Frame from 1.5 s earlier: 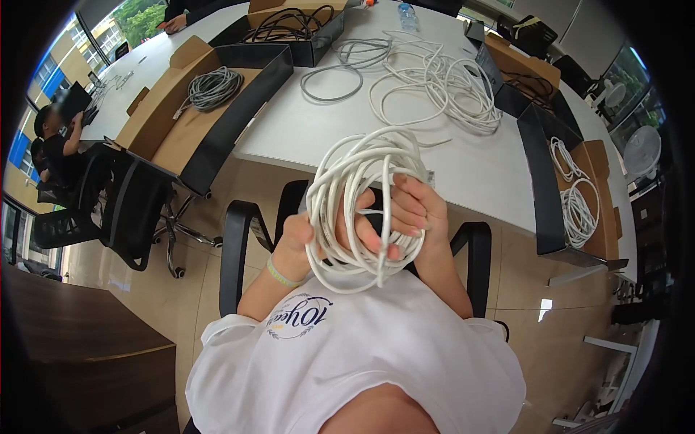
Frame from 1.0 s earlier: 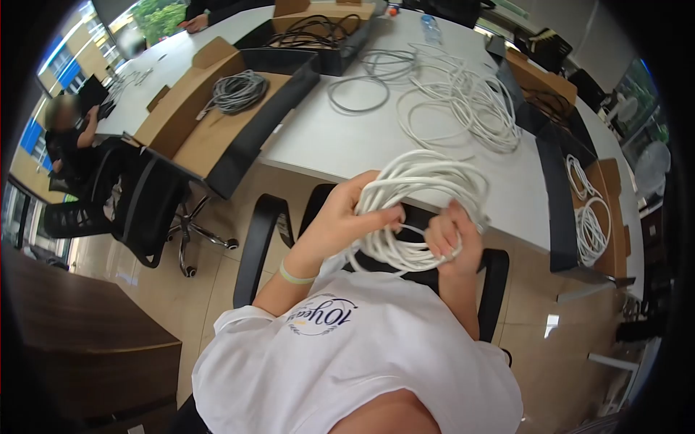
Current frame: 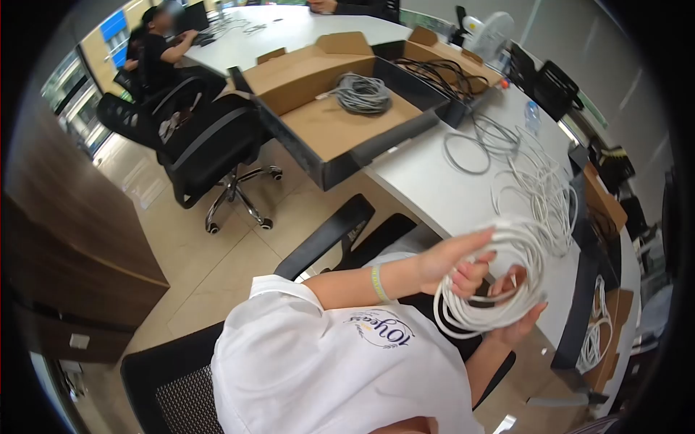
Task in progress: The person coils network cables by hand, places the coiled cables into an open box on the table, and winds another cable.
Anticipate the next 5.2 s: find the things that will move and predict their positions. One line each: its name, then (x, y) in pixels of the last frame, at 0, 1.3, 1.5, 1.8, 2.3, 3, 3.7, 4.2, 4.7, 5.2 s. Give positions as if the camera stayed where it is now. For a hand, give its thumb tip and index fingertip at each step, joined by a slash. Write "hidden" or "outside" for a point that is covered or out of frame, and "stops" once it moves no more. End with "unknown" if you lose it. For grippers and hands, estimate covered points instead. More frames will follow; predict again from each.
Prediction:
thick coiled white network cable: (494, 278) (499, 259) (498, 275) (500, 261) (485, 248) (464, 210) (490, 248) (486, 238) (518, 263) (510, 261)
left hand: (487, 229)/(475, 260) (471, 211)/(470, 243) (469, 221)/(468, 252) (464, 221)/(467, 251) (459, 242)/(458, 260) (416, 184)/(429, 213) (466, 225)/(461, 245) (457, 219)/(459, 236) (488, 289)/(488, 256) (489, 298)/(495, 284)
right hand: (549, 309)/(529, 262) (493, 268)/(486, 254) (523, 293)/(516, 281) (537, 293)/(509, 279) (487, 281)/(507, 256) (493, 281)/(497, 265) (501, 279)/(490, 263) (510, 308)/(497, 248) (516, 290)/(523, 273) (504, 292)/(508, 268)

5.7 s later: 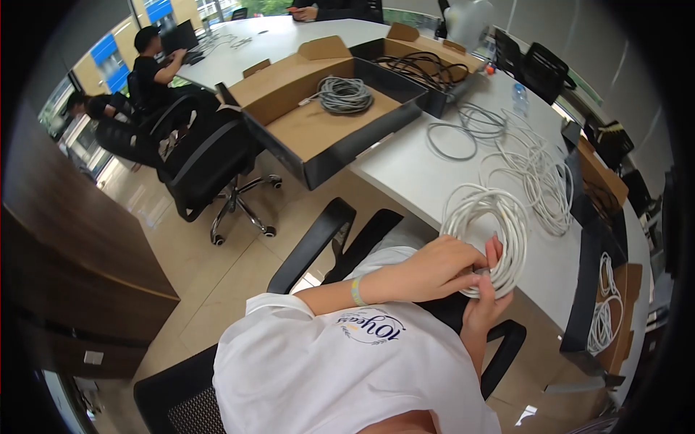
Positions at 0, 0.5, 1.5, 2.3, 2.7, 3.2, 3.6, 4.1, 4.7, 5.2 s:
thick coiled white network cable: (485, 239) (465, 250) (460, 258) (519, 275) (643, 275) (609, 271) stops
long white network cable: (508, 179) (508, 179) (508, 179) (508, 179) (508, 179) (508, 179) (508, 179) (508, 179) (508, 179) (502, 195)
left hand: (477, 282)/(479, 269) (466, 288)/(450, 284) (470, 310)/(460, 289) (479, 228)/(486, 205) (497, 283)/(523, 249) (487, 253)/(517, 251) (491, 262)/(511, 258) (491, 257)/(512, 255) (510, 245)/(513, 236) (506, 237)/(512, 215)
right hand: (482, 278)/(498, 245) (483, 276)/(482, 253) (471, 271)/(496, 237) (537, 287)/(528, 300) (654, 287)/(649, 280) (594, 283)/(604, 260) (602, 261)/(625, 237) (525, 277)/(528, 255) (522, 263)/(534, 236) (511, 246)/(512, 241)

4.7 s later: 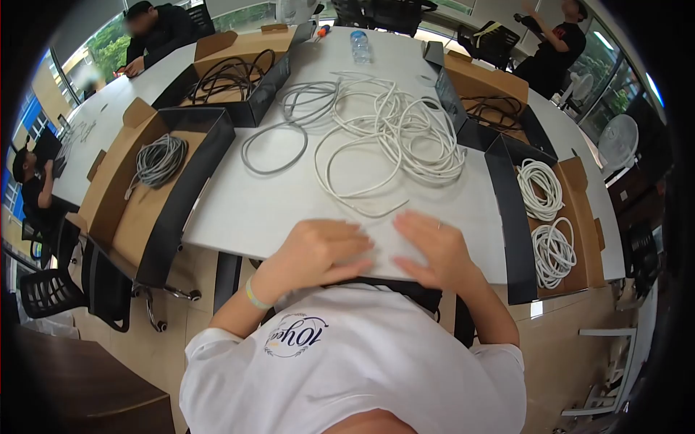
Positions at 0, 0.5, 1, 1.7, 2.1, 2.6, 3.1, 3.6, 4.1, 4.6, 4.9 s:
long white network cable: (358, 165) (354, 177) (304, 196) (309, 179) (350, 192) (379, 231) (382, 233) (372, 221) (166, 202) (134, 226) (153, 257)
loosely looped white network cable: (427, 139) (427, 139) (427, 139) (427, 139) (427, 139) (427, 139) (427, 139) (432, 144) (436, 127) (430, 122) (426, 128)
left hand: (364, 259)/(364, 245) (359, 246)/(358, 214) (281, 184)/(295, 175) (244, 200)/(270, 214) (316, 203)/(328, 225) (343, 206)/(361, 180) (361, 217)/(369, 231) (342, 204)/(335, 227) (117, 268)/(134, 272) (83, 372)/(95, 368) (89, 388)/(99, 387)
right hand: (399, 263)/(400, 224) (376, 248)/(373, 242) (325, 273)/(319, 273) (375, 246)/(416, 215) (381, 221)/(409, 191) (421, 226)/(404, 197) (386, 226)/(367, 192) (383, 160)/(367, 131) (430, 105)/(433, 91) (431, 86)/(437, 82) (416, 85)/(431, 79)

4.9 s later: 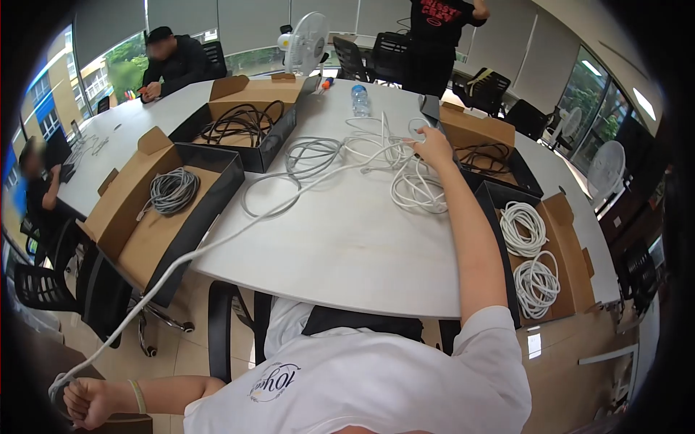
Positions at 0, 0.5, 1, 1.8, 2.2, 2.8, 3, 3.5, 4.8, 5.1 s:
long white network cable: (163, 277) (142, 236) (144, 231) (272, 209) (321, 237) (384, 282) (387, 284) (356, 281) (361, 296) (365, 295)
loosely looped white network cable: (416, 179) (422, 176) (414, 151) (392, 189) stops
left hand: (76, 385)/(86, 387) (46, 355)/(58, 363) (85, 264)/(93, 267) (235, 220)/(250, 229) (292, 266)/(307, 274) (371, 314)/(369, 307) (375, 328)/(381, 313) (323, 222)/(378, 262) (350, 278)/(342, 299) (353, 320)/(353, 312)
right hand: (408, 141)/(421, 134) (413, 64)/(414, 87) (468, 16)/(461, 12) (356, 208)/(357, 166) (353, 246)/(372, 214) (411, 273)/(398, 272) (417, 285)/(399, 296) (330, 317)/(365, 320) (387, 303)/(382, 269) (377, 275)/(373, 266)

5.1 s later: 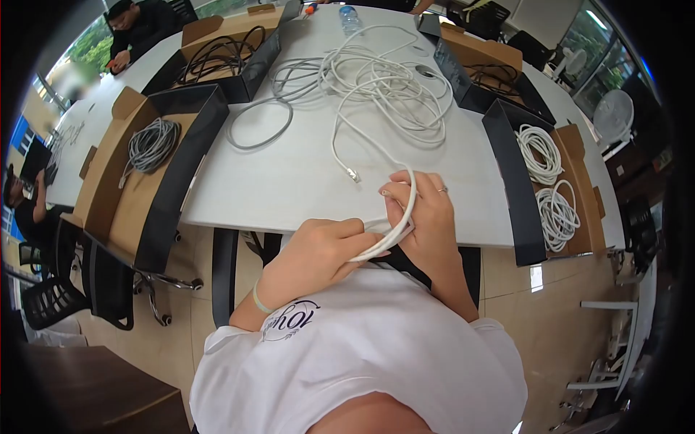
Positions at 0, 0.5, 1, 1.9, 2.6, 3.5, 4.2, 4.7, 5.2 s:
long white network cable: (386, 222) (396, 212) (399, 222) (402, 244) (402, 242) (408, 218) (405, 194) (339, 206) (341, 225)
left hand: (373, 254)/(372, 245) (382, 250)/(390, 242) (391, 261)/(397, 247) (379, 225)/(393, 187) (370, 232)/(383, 223) (383, 258)/(387, 256) (347, 226)/(371, 205) (262, 154)/(345, 181) (288, 187)/(325, 178)
right hand: (397, 196)/(392, 186) (384, 187)/(394, 175) (407, 200)/(404, 182) (412, 271)/(405, 216) (354, 275)/(371, 249) (392, 247)/(417, 210) (389, 227)/(378, 215) (354, 241)/(349, 232) (348, 289)/(381, 263)

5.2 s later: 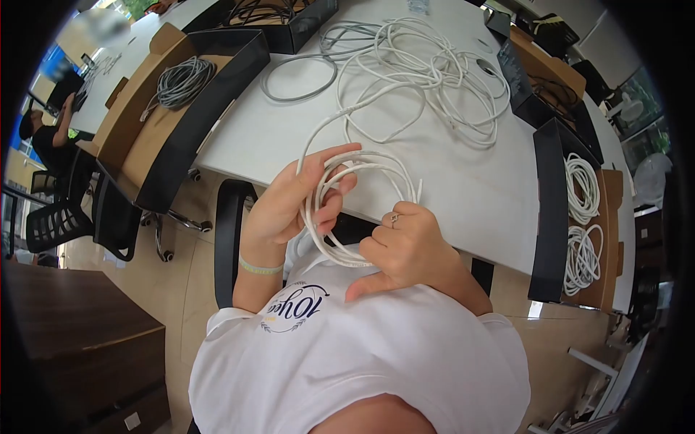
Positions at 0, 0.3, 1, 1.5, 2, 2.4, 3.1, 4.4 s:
long white network cable: (362, 206) (365, 202) (367, 187) (397, 195) (407, 208) (397, 203) (415, 213) (404, 201)
left hand: (310, 150)/(357, 149) (297, 136)/(371, 164) (353, 236)/(341, 217) (412, 254)/(384, 239) (399, 207)/(345, 130) (371, 178)/(387, 162) (424, 205)/(460, 141) (410, 150)/(378, 162)
right hand: (351, 276)/(395, 258) (356, 256)/(397, 249) (415, 184)/(398, 146) (416, 193)/(420, 139) (443, 204)/(422, 165) (420, 197)/(472, 144) (440, 219)/(454, 174) (395, 236)/(506, 216)

